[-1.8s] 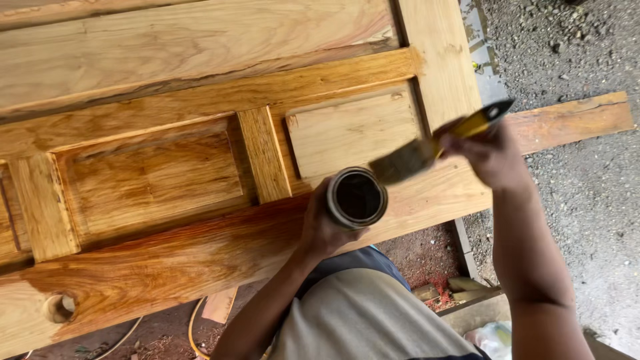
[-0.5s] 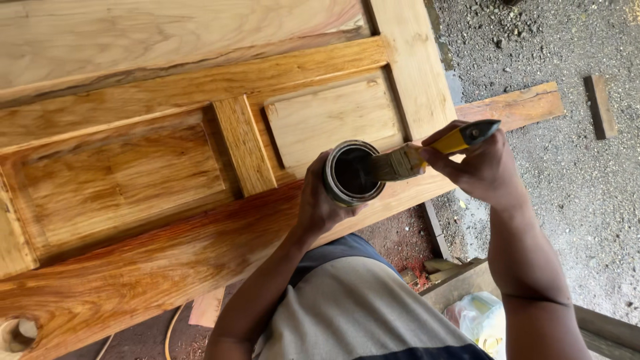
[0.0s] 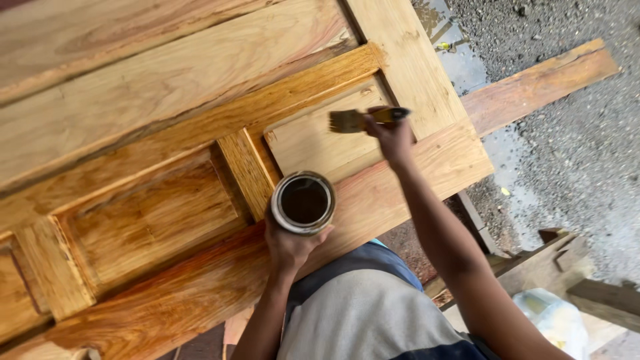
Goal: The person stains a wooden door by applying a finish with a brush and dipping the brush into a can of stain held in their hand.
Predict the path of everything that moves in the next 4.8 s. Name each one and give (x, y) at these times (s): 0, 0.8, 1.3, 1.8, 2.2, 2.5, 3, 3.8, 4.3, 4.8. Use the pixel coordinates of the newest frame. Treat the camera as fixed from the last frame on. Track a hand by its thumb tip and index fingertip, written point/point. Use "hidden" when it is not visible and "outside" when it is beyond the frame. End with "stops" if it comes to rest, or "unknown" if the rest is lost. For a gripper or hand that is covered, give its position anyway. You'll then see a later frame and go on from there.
open stain can with yellow label: (303, 203) (265, 231) (261, 234) (259, 236) (252, 241) (253, 243) (255, 244) (294, 213) (305, 205) (265, 222)
yellow and black handled paintbrush: (368, 119) (336, 125) (400, 88) (309, 132) (290, 128) (279, 130) (292, 122) (326, 151) (332, 173) (358, 140)
left hand: (328, 220)/(277, 195) (246, 240)/(247, 222) (242, 250)/(234, 230) (226, 248)/(240, 227) (252, 287)/(235, 241) (296, 256)/(231, 246) (291, 259)/(227, 246) (318, 233)/(262, 205) (326, 230)/(277, 195) (295, 243)/(236, 213)
right hand: (365, 117)/(370, 110) (337, 133)/(331, 125) (396, 86)/(401, 81) (312, 144)/(305, 133) (288, 129)/(288, 127) (277, 131)/(279, 130) (286, 122)/(288, 121) (324, 155)/(321, 142) (326, 175)/(328, 172) (351, 142)/(356, 134)

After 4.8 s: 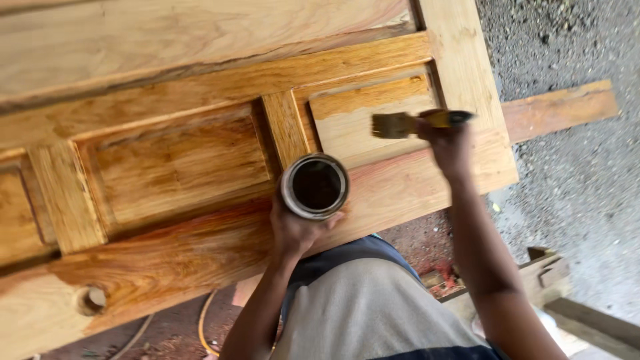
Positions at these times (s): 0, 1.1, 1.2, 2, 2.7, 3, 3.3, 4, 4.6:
open stain can with yellow label: (315, 187) (264, 215) (264, 219) (263, 218) (257, 220) (248, 226) (254, 220) (217, 239) (243, 224)
yellow and black handled paintbrush: (420, 122) (343, 121) (354, 114) (350, 134) (312, 121) (345, 129) (357, 145) (284, 127) (365, 144)
left hand: (341, 213)/(288, 173) (250, 250)/(262, 203) (245, 250)/(260, 204) (299, 238)/(233, 216) (290, 244)/(231, 217) (284, 242)/(219, 226) (287, 238)/(222, 218) (250, 254)/(189, 241) (274, 245)/(210, 220)
right hand: (413, 123)/(419, 117) (343, 119)/(344, 119) (348, 114)/(348, 113) (349, 132)/(348, 132) (308, 125)/(310, 124) (336, 130)/(343, 130) (352, 145)/(353, 142) (282, 134)/(289, 123) (361, 147)/(362, 144)

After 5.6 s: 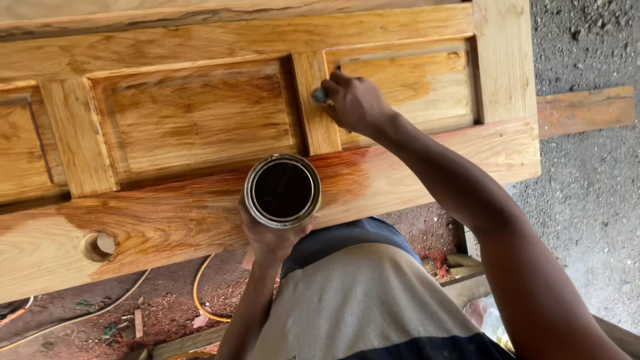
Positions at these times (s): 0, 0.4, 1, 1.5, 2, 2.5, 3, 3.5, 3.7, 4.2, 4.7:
open stain can with yellow label: (283, 191) (284, 195) (355, 172) (364, 161) (299, 170) (296, 175) (304, 178) (325, 175) (343, 174) (421, 168) (424, 162)
yellow and black handled paintbrush: (328, 88) (357, 54) (383, 151) (470, 137) (442, 124) (393, 128) (375, 102) (446, 123) (417, 134) (462, 151) (520, 153)
left hand: (316, 217)/(248, 185) (311, 217)/(252, 187) (364, 200)/(325, 153) (374, 190)/(336, 140) (323, 196)/(274, 155) (323, 208)/(274, 160) (324, 217)/(293, 165) (349, 209)/(305, 161) (359, 206)/(336, 163) (432, 189)/(408, 144) (430, 194)/(404, 136)
right hand: (322, 108)/(329, 95) (348, 59)/(352, 57) (368, 159)/(374, 150) (467, 131)/(472, 126) (439, 123)/(442, 120) (389, 137)/(391, 124) (372, 110)/(373, 110) (448, 122)/(450, 119) (409, 140)/(408, 137) (451, 156)/(455, 141) (511, 150)/(520, 149)

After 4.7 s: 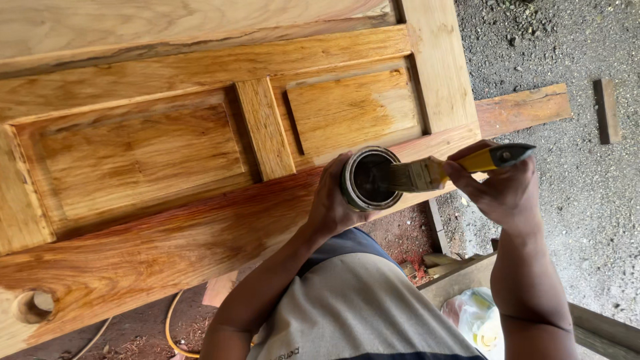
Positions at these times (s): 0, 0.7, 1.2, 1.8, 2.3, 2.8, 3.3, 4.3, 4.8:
open stain can with yellow label: (371, 180) (325, 184) (283, 208) (286, 203) (292, 199) (298, 195) (299, 194) (389, 199) (382, 196)
yellow and black handled paintbrush: (452, 167) (464, 123) (434, 117) (417, 99) (386, 124) (452, 121) (376, 146) (438, 182) (463, 199)
left hand: (382, 210)/(348, 158) (347, 215)/(301, 171) (313, 232)/(259, 197) (315, 225)/(255, 194) (321, 221)/(266, 185) (325, 221)/(274, 180) (326, 220)/(277, 182) (387, 234)/(368, 175) (381, 228)/(361, 173)
right hand: (443, 164)/(452, 162) (463, 122)/(468, 118) (441, 113)/(436, 114) (415, 96)/(407, 106) (386, 129)/(387, 124) (449, 115)/(449, 119) (378, 150)/(376, 142) (430, 185)/(433, 174) (452, 193)/(458, 193)

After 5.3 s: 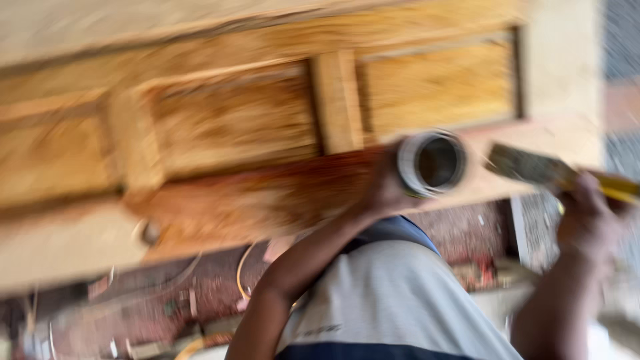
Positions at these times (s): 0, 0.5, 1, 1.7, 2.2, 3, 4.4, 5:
open stain can with yellow label: (430, 164) (347, 160) (339, 166) (310, 161) (309, 169) (403, 155) (422, 140) (426, 140)
yellow and black handled paintbrush: (570, 178) (491, 150) (507, 149) (396, 155) (424, 119) (439, 125) (512, 121) (513, 146)
left hand: (441, 193)/(433, 142) (368, 191)/(325, 136) (360, 195)/(315, 142) (271, 167)/(303, 143) (281, 184)/(306, 156) (412, 189)/(373, 131) (429, 174)/(397, 115) (431, 174)/(401, 113)
right hand: (581, 176)/(581, 177) (481, 153)/(490, 155) (500, 144)/(511, 155) (398, 158)/(399, 157) (423, 128)/(422, 123) (421, 145)/(424, 131) (485, 127)/(496, 119) (503, 155)/(500, 159)

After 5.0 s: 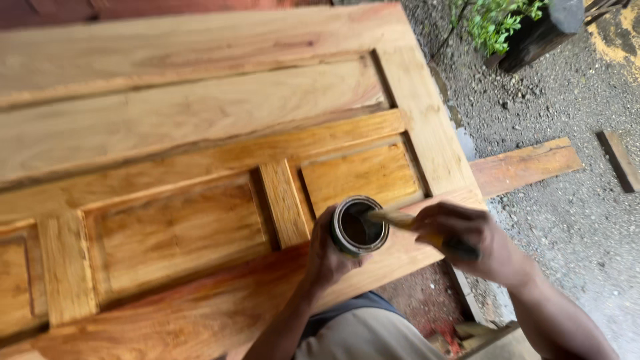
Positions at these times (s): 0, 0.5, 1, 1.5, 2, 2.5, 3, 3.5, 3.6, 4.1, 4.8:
open stain can with yellow label: (359, 226) (333, 217) (296, 224) (289, 227) (287, 219) (288, 219) (256, 235) (246, 236) (256, 241) (333, 241) (380, 260)
yellow and black handled paintbrush: (418, 228) (461, 187) (454, 160) (430, 171) (428, 185) (399, 196) (401, 189) (408, 185) (419, 193) (473, 197) (429, 248)
left hand: (370, 253)/(336, 208) (349, 244)/(309, 202) (322, 248)/(274, 214) (317, 250)/(267, 218) (316, 242)/(266, 208) (316, 243)/(267, 209) (227, 249)/(249, 224) (227, 256)/(241, 226) (238, 250)/(248, 228) (335, 263)/(314, 221) (385, 293)/(359, 238)
right hand: (414, 236)/(413, 239) (455, 195)/(456, 181) (443, 160)/(453, 162) (422, 170)/(433, 170) (426, 180)/(433, 185) (395, 197)/(398, 197) (395, 189)/(398, 192) (398, 184)/(405, 187) (413, 193)/(415, 199) (466, 196)/(473, 194) (422, 251)/(428, 244)

